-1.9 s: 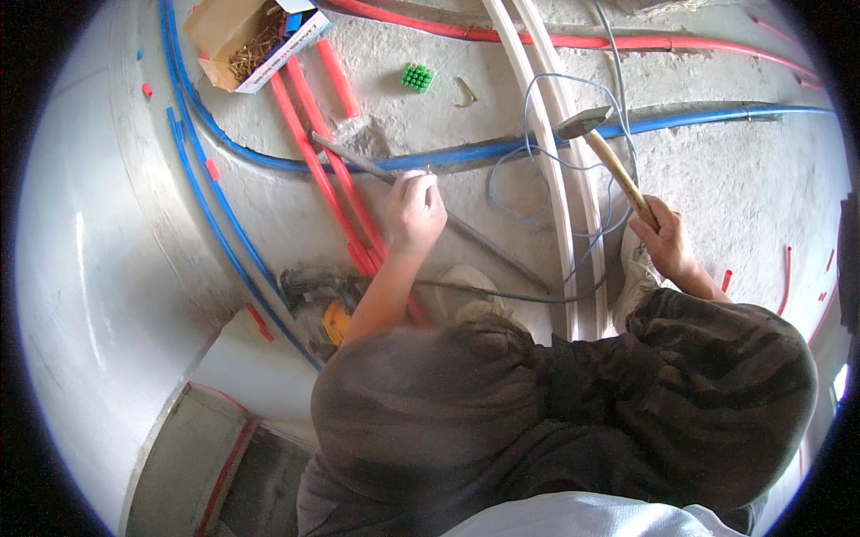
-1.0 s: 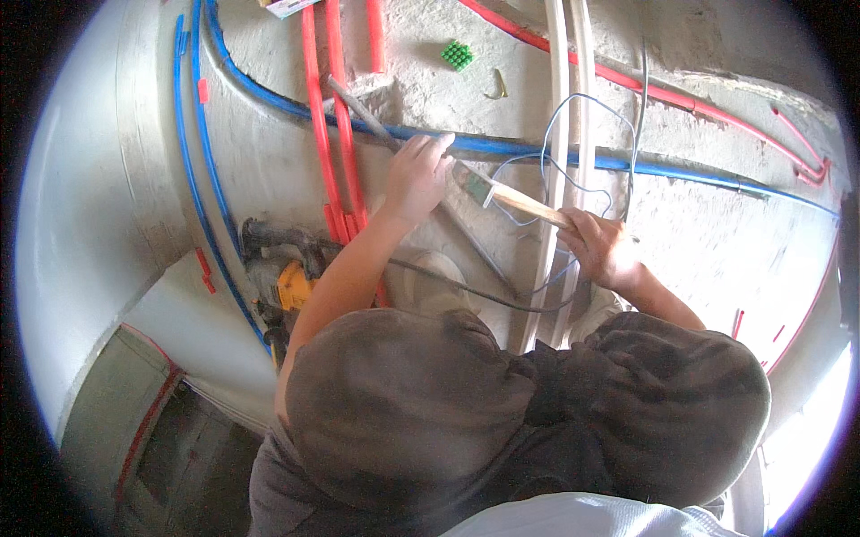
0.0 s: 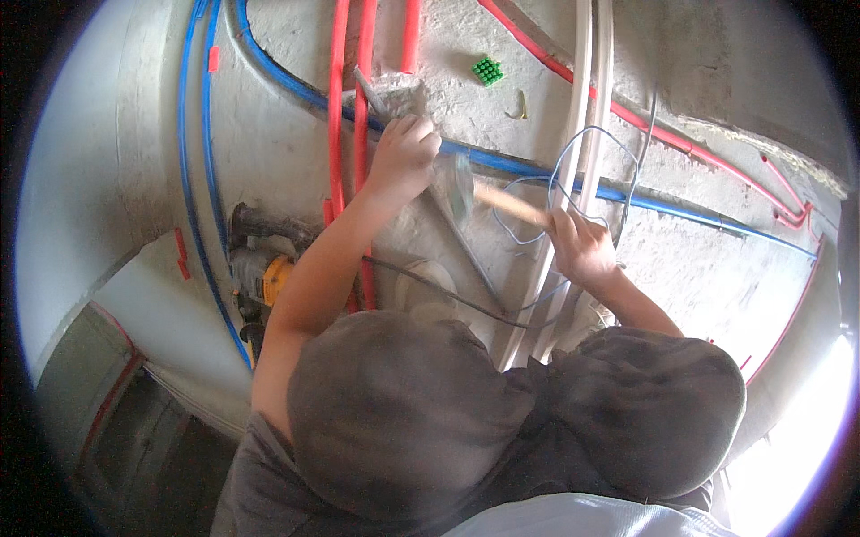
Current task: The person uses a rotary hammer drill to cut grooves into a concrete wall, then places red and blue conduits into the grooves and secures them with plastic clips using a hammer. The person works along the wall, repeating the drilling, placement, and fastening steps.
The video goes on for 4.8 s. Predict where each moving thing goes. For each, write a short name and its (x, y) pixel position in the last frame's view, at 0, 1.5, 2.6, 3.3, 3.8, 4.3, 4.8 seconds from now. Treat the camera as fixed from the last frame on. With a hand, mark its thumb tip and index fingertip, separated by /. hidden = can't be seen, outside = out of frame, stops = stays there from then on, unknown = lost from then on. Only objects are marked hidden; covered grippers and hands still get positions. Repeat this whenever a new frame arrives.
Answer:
wooden-handled hammer: (504, 201) (497, 185) (692, 290) (693, 285) (720, 251) (717, 251) (715, 259)
small metal conduit clip: hidden hidden (738, 213) (723, 217) (720, 217) hidden hidden
left hand: (433, 149)/(434, 143) (441, 144)/(441, 136) (732, 204)/(735, 206) (720, 206)/(722, 211) (716, 203)/(733, 206) (716, 207)/(725, 211) (714, 213)/(716, 219)
right hand: (554, 233)/(555, 219) (538, 235)/(550, 222) (674, 306)/(668, 306) (679, 298)/(673, 296) (702, 278)/(701, 280) (702, 274)/(699, 280) (697, 279)/(692, 283)

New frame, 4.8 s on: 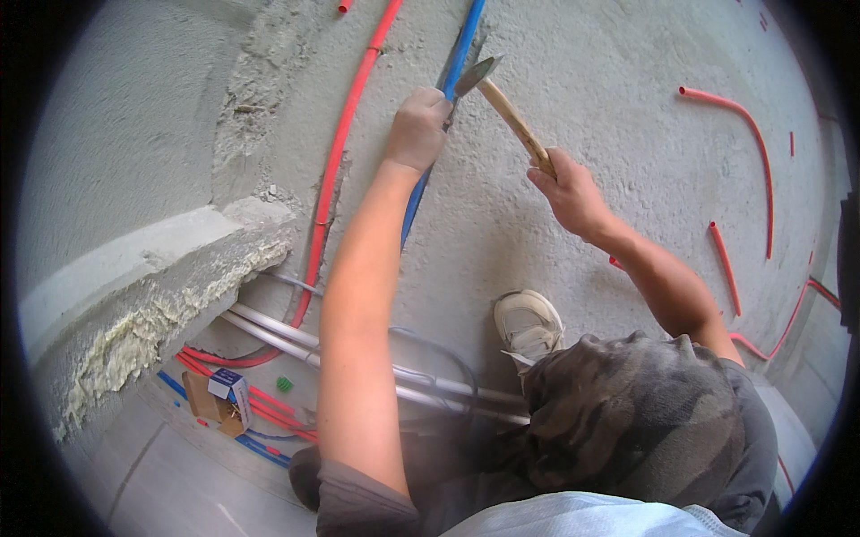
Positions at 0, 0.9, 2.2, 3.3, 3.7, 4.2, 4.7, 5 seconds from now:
wooden-handled hammer: (511, 115) (474, 104) (516, 118) (498, 121) (523, 117) (571, 151) stops
left hand: (436, 114)/(447, 108) (435, 142)/(435, 147) (438, 141)/(437, 149) (439, 143)/(438, 147) (436, 147)/(434, 148) (431, 147)/(424, 140) (433, 156)/(425, 143) (434, 161)/(426, 147)
right hand: (530, 171)/(542, 169) (517, 147)/(532, 139) (548, 170)/(555, 169) (525, 164)/(542, 162) (546, 171)/(559, 167) (498, 81)/(490, 56) (462, 14)/(466, 13) (467, 17)/(474, 15)

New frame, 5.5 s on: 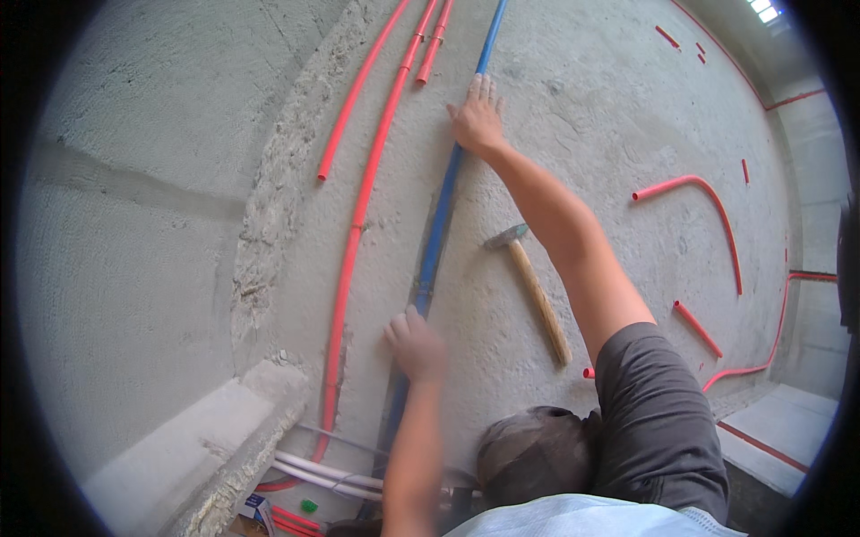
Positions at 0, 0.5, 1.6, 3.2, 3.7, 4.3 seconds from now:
left hand: (420, 320)/(413, 309) (421, 326)/(414, 315) (417, 396)/(417, 388) outside outside outside
right hand: (449, 107)/(476, 77) (459, 80)/(483, 58) (467, 436)/(439, 424) (505, 464)/(502, 459) outside/(529, 530) unknown

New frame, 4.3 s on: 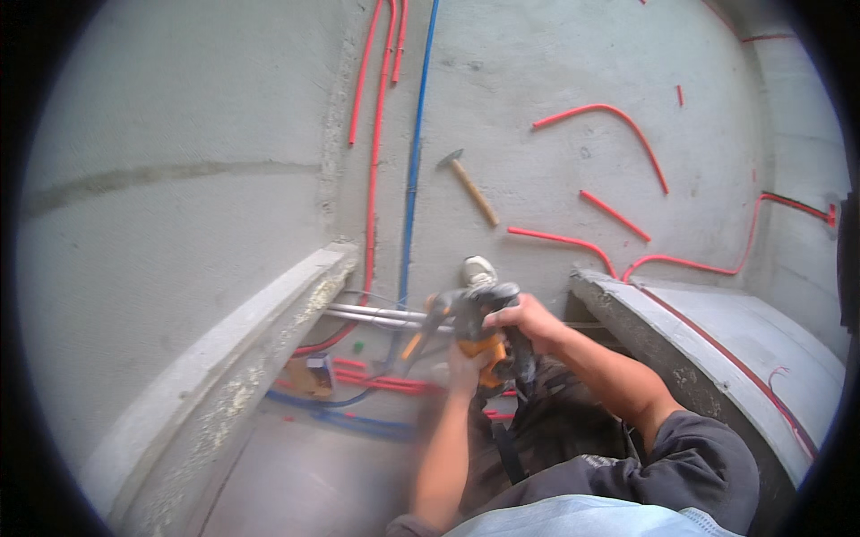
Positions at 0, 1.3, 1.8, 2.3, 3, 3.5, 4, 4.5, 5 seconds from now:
orange and grey rotary hammer drill: (478, 336) (434, 91) (441, 77) (443, 91) (470, 73) (482, 82) (480, 76) (470, 82) (448, 56)
left hand: (492, 352)/(479, 329) (408, 233)/(409, 237) (523, 190)/(520, 194) (565, 90)/(561, 96) (418, 80)/(417, 80) (427, 83)/(428, 86) (428, 81)/(431, 84) (403, 71)/(403, 83) (452, 90)/(452, 100)
right hand: (488, 322)/(485, 316) (431, 103)/(432, 104) (450, 84)/(452, 87) (468, 85)/(465, 89) (493, 79)/(488, 85) (507, 97)/(502, 98) (498, 96)/(505, 99) (500, 81)/(489, 83) (461, 40)/(459, 43)

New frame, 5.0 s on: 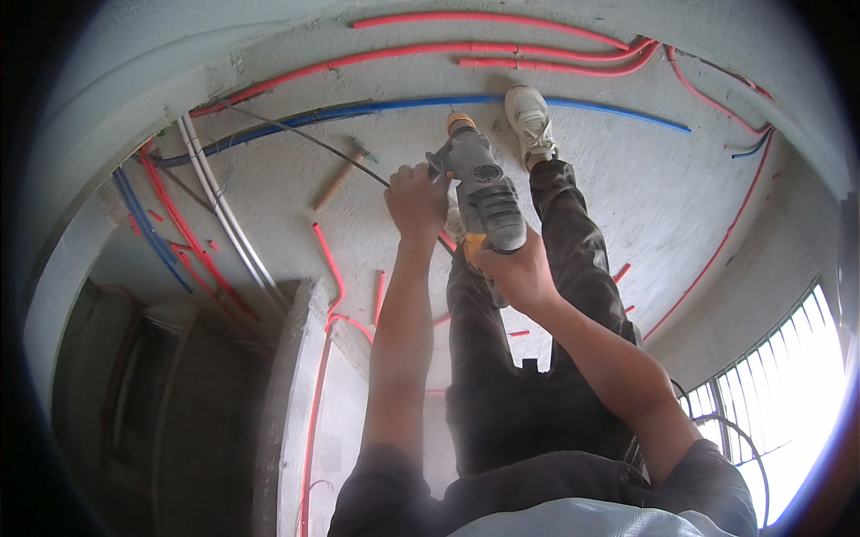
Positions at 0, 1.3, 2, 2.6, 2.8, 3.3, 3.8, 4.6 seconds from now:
orange and grey rotary hammer drill: (481, 188) (493, 173) (483, 159) (485, 159) (486, 156) (491, 153) (489, 151) (523, 170)
left hand: (440, 176)/(427, 174) (454, 147)/(446, 142) (447, 143)/(444, 139) (449, 143)/(443, 139) (448, 141)/(444, 138) (449, 140)/(445, 134) (448, 140)/(444, 136) (462, 152)/(449, 149)
right hand: (480, 251)/(484, 233) (481, 206)/(487, 194) (461, 187)/(471, 180) (459, 184)/(467, 180) (457, 181)/(465, 175) (462, 176)/(471, 168) (462, 175)/(469, 169) (481, 196)/(488, 187)

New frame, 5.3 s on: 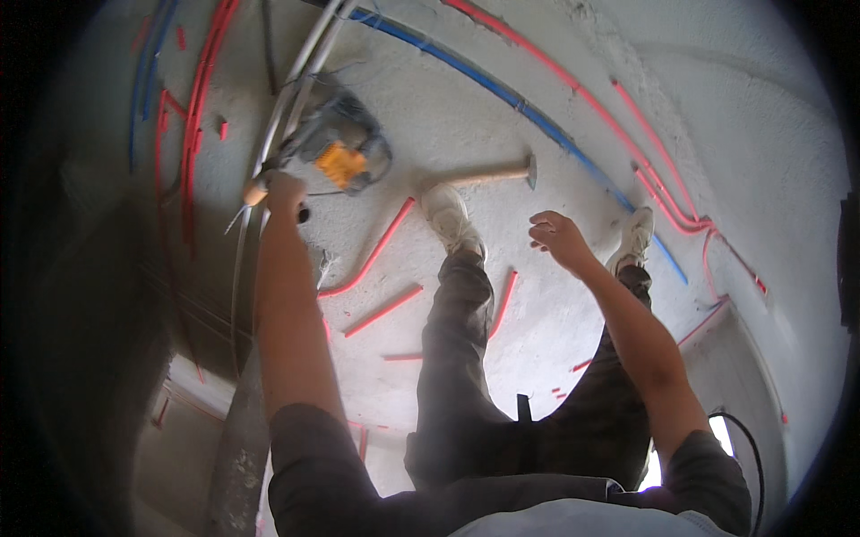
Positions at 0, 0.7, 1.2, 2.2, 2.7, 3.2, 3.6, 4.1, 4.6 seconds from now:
block of green wall plugs: outside outside outside (555, 144) (585, 136) (598, 137) stops
single green wall plug: hidden hidden hidden hidden (583, 177) (605, 188) stops
left hand: (291, 186)/(289, 189) (282, 124)/(271, 116) outside (576, 173)/(594, 175) (588, 153)/(597, 144) (572, 157)/(589, 152) stops
right hand: (531, 231)/(531, 223) (494, 216)/(494, 220) (529, 223)/(530, 221) (587, 177)/(577, 166) (584, 183)/(579, 174) (603, 193)/(603, 193) (602, 191)/(602, 192) (605, 193)/(608, 191) (601, 189)/(602, 186)

